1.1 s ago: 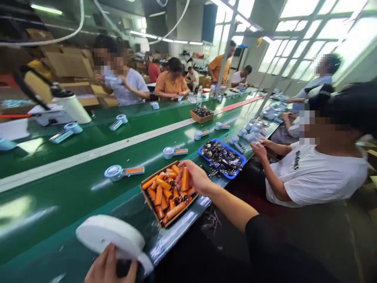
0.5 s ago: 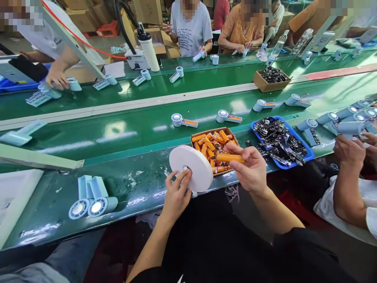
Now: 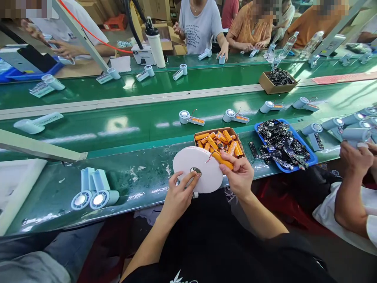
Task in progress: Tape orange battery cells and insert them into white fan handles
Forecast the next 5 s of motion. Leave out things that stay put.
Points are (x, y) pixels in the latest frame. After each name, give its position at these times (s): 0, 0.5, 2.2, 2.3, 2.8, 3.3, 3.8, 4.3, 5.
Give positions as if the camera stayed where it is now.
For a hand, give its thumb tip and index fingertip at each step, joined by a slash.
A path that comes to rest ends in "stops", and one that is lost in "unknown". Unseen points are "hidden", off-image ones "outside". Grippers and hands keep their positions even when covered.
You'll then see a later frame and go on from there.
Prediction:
white tape roll: (197, 170) (194, 164) (221, 157) (221, 157) (221, 157) (221, 157) (221, 157) (221, 157) (206, 153)
orange battery cell: (222, 160) (229, 155) hidden (276, 153) (230, 111) (190, 112) (191, 118) (195, 119) (205, 120)
white-blue fan housing: (103, 193) hidden (142, 148) (161, 130) (181, 119) (183, 121) (186, 120) (190, 115) (198, 118)
left hand: (188, 185)/(198, 174) (182, 182)/(199, 172) (141, 163)/(144, 153) (153, 143)/(162, 135) (182, 125)/(179, 122) (183, 118)/(183, 118) (189, 118)/(186, 116) (193, 115)/(192, 115) (209, 181)/(209, 157)
right hand: (223, 165)/(235, 170) (223, 167)/(219, 152) unknown

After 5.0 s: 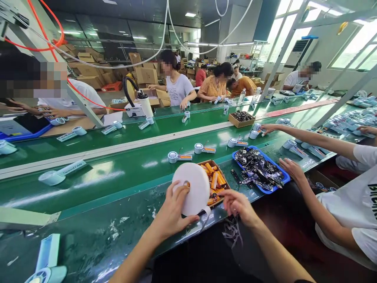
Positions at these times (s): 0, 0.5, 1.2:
white tape roll: (190, 189) (146, 206) (164, 207)
left hand: (197, 220)/(193, 193) (166, 220)/(152, 206) (163, 231)/(167, 211)
right hand: (229, 204)/(219, 199) (201, 240)/(201, 236) (190, 191)/(189, 180)

